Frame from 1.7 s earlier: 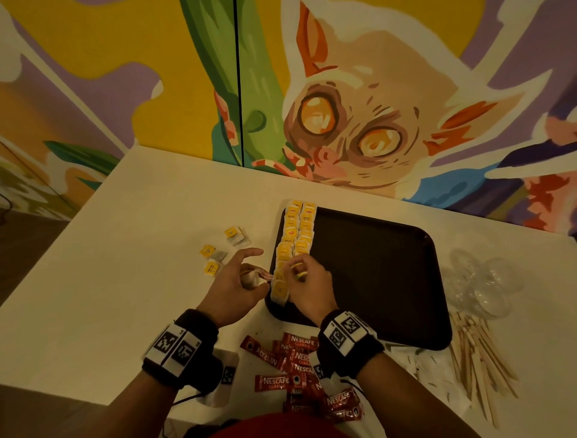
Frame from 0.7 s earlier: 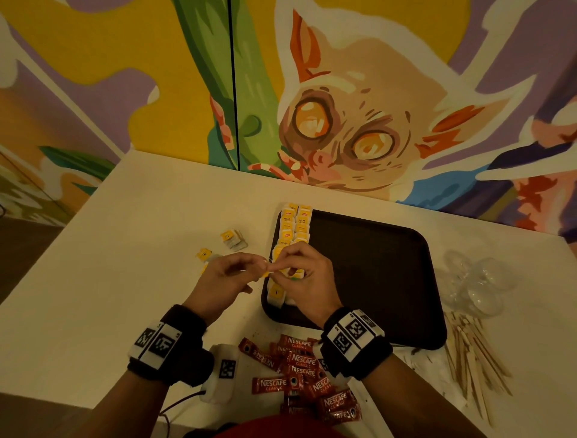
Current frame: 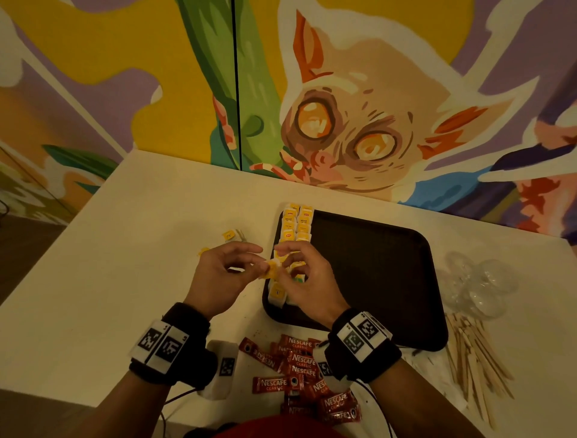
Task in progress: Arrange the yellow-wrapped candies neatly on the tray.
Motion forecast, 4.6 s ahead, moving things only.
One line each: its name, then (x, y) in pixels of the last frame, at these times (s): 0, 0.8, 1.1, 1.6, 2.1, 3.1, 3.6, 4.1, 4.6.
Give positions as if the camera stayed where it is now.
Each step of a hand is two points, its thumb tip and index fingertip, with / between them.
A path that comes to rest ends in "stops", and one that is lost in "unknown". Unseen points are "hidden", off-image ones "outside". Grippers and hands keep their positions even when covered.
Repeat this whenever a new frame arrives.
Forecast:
yellow-wrapped candy packet: (271, 269) (270, 264) (271, 272) (275, 276) (278, 262) (295, 298) (292, 298) hidden hidden
yellow-wrapped candy packet: (203, 252) (203, 252) (203, 252) (203, 252) (203, 252) (203, 252) (203, 252) (208, 244) (216, 250)
left hand: (265, 265)/(262, 252) (270, 262)/(274, 260) (271, 263)/(276, 262) (271, 270)/(276, 267) (271, 256)/(273, 254) (244, 275)/(247, 276) (218, 271)/(218, 271) (226, 267)/(212, 249) (217, 259)/(215, 259)
right hand: (275, 270)/(274, 252) (279, 261)/(279, 254) (277, 262)/(274, 258) (279, 258)/(276, 251) (285, 262)/(275, 254) (296, 303)/(300, 299) (292, 282)/(306, 274) (241, 240)/(243, 234) (237, 249)/(237, 247)

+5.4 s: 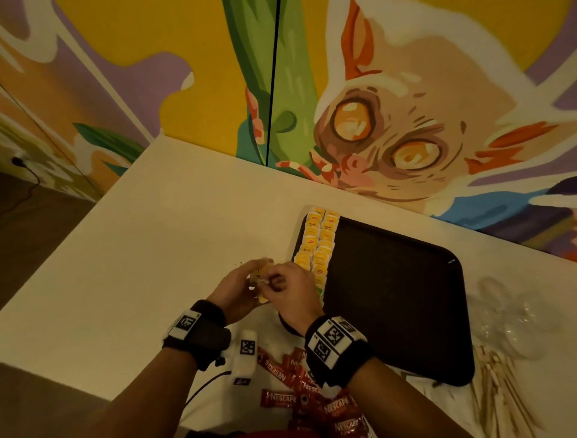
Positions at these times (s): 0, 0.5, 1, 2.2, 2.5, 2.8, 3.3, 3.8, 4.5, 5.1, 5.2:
yellow-wrapped candy packet: (262, 284) (277, 295) (296, 296) (310, 304) (316, 304) (323, 301) (310, 284) (303, 308) (296, 311) (309, 329) (309, 329)
yellow-wrapped candy packet: (253, 281) (263, 282) (259, 307) (285, 297) (287, 297) (292, 297) (280, 286) (268, 293) (272, 292) (285, 296) (288, 297)
left hand: (266, 261)/(276, 264) (273, 281)/(282, 272) (266, 285)/(268, 282) (305, 294)/(303, 294) (304, 287)/(308, 289) (310, 288)/(316, 284) (297, 272)/(303, 270) (284, 278)/(284, 284) (287, 288)/(283, 277) (295, 301)/(293, 279) (296, 304)/(295, 284)
right hand: (259, 281)/(259, 277) (280, 287)/(287, 279) (300, 289)/(299, 282) (314, 279)/(312, 279) (313, 277)/(312, 274) (313, 269)/(311, 265) (308, 287)/(299, 281) (297, 305)/(300, 305) (297, 312)/(301, 302) (284, 286)/(285, 274) (279, 292)/(281, 279)

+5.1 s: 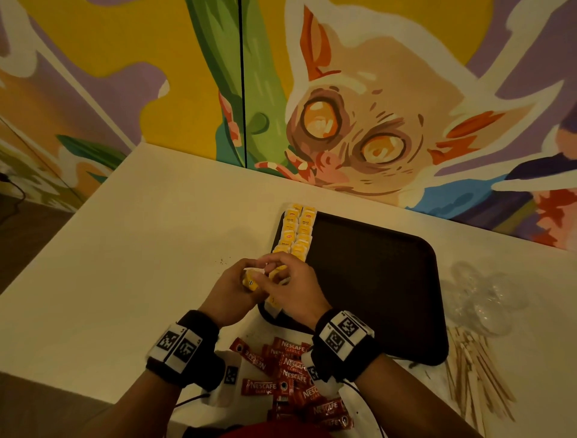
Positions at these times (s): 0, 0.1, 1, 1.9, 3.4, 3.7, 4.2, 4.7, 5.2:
yellow-wrapped candy packet: (252, 277) (254, 279) (266, 280) (277, 283) (287, 296) (291, 283) (287, 275) (285, 282) (282, 285)
yellow-wrapped candy packet: hidden hidden (236, 269) (239, 281) (244, 270) (247, 275) (252, 274) stops
left hand: (269, 288)/(267, 268) (270, 291)/(268, 273) (263, 266)/(260, 258) (235, 252)/(246, 260) (253, 247)/(264, 254) (263, 258)/(270, 263) (280, 277)/(285, 270) (278, 276)/(286, 267) (279, 283)/(285, 276)
right hand: (255, 272)/(257, 262) (251, 279)/(253, 267) (274, 271)/(267, 264) (286, 270)/(286, 273) (289, 300)/(289, 274) (292, 283)/(291, 271) (292, 278)/(297, 270) (298, 275)/(289, 264) (286, 281)/(282, 277)

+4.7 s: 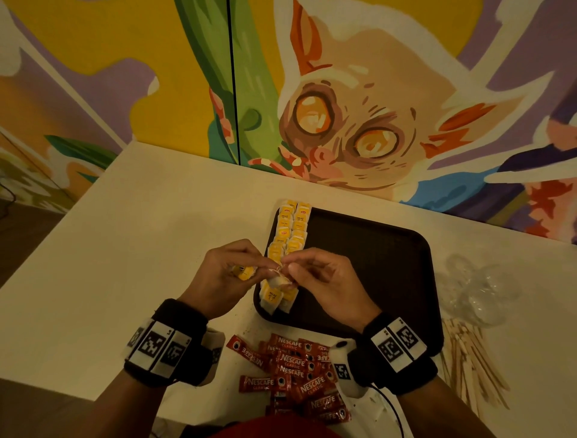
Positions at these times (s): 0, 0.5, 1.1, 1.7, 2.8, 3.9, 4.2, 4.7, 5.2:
yellow-wrapped candy packet: (279, 278) (276, 281) (276, 283) (282, 262) (289, 300) (288, 297) (287, 300) (288, 295) hidden
yellow-wrapped candy packet: (246, 273) (246, 274) (245, 272) (247, 262) (265, 296) (255, 292) (250, 295) (252, 292) (267, 282)
left hand: (272, 272)/(280, 263) (273, 280)/(279, 272) (273, 276)/(275, 270) (272, 260)/(275, 261) (264, 298)/(274, 291) (272, 296)/(264, 286) (270, 306)/(260, 286) (272, 300)/(260, 281) (278, 298)/(276, 268)
right hand: (292, 271)/(283, 261) (280, 277)/(276, 273) (281, 270)/(276, 269) (291, 262)/(286, 255) (294, 292)/(294, 293) (284, 301)/(292, 291) (279, 312)/(294, 290) (284, 300)/(298, 283) (262, 286)/(271, 278)

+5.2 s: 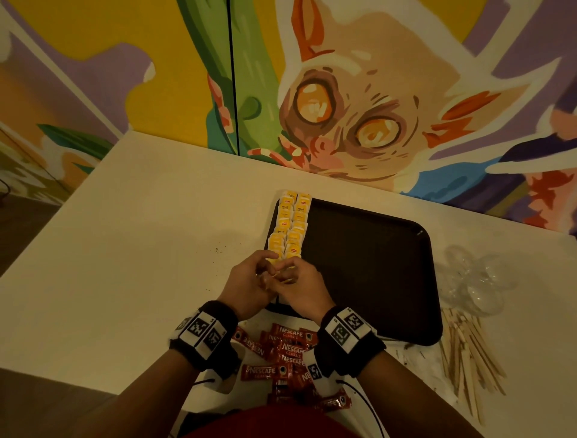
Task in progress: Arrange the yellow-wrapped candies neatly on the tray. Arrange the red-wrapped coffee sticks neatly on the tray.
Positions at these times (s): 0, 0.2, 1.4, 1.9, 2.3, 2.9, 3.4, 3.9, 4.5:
yellow-wrapped candy packet: (268, 273) (263, 279) (287, 292) stops
bunch of red coffee sticks: (288, 354) (288, 354) (288, 354) (288, 354) (301, 360) (303, 354) (305, 353) (301, 346) (270, 302)
red Nescafe coffee stick: hidden hidden (327, 408) (327, 408) (327, 408) (332, 427) hidden hidden hidden
left hand: (279, 288)/(277, 259) (273, 289)/(274, 257) (266, 286)/(267, 288) (269, 327)/(271, 323) (299, 355)/(297, 324) (295, 372)/(294, 316) (292, 365)/(298, 317) (293, 336)/(293, 312) (276, 298)/(274, 304)
right hand: (263, 276)/(272, 268) (266, 277)/(273, 270) (289, 299)/(292, 299) (294, 307)/(302, 298) (313, 372)/(315, 330) (306, 376)/(315, 326) (310, 382)/(313, 330) (319, 352)/(321, 328) (321, 323)/(320, 309)

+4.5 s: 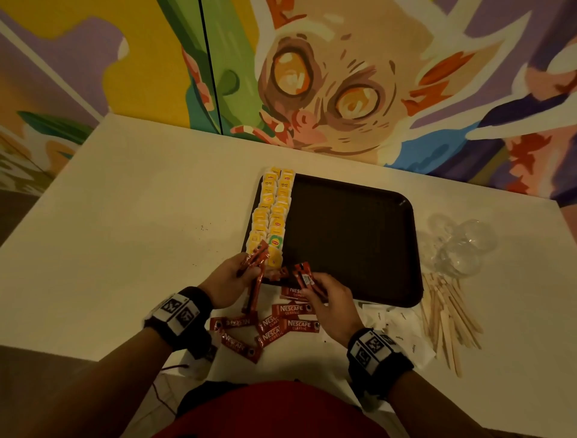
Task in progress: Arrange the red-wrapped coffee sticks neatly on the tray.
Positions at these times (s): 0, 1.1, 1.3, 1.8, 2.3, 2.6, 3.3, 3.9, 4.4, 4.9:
bunch of red coffee sticks: (255, 271) (270, 246) (266, 246) (273, 233) (273, 223) (255, 226) (250, 223) (251, 219) (258, 217) (256, 219)
red Nescafe coffee stick: hidden (280, 255) (285, 249) (308, 224) (302, 223) (312, 201) (311, 185) stops
red Nescafe coffee stick: hidden hidden hidden (285, 255) (274, 244) (267, 238) (262, 232) (265, 231) (272, 224) (274, 226)
red Nescafe coffee stick: (311, 283) (302, 294) stops
left hand: (259, 266)/(258, 271) (281, 246)/(289, 242) (279, 247)/(283, 242) (283, 232)/(283, 226) (283, 225)/(281, 213) (264, 219)/(267, 214) (258, 214)/(263, 210) (261, 212)/(266, 209) (267, 207)/(273, 204) (265, 208)/(276, 208)
right hand: (304, 288)/(303, 275) (289, 256)/(281, 248) (293, 253)/(289, 251) (300, 236)/(300, 235) (309, 216)/(304, 216) (325, 201)/(324, 197) (319, 182)/(321, 187) (324, 182)/(336, 192) (285, 199)/(285, 201) (275, 230)/(276, 226)

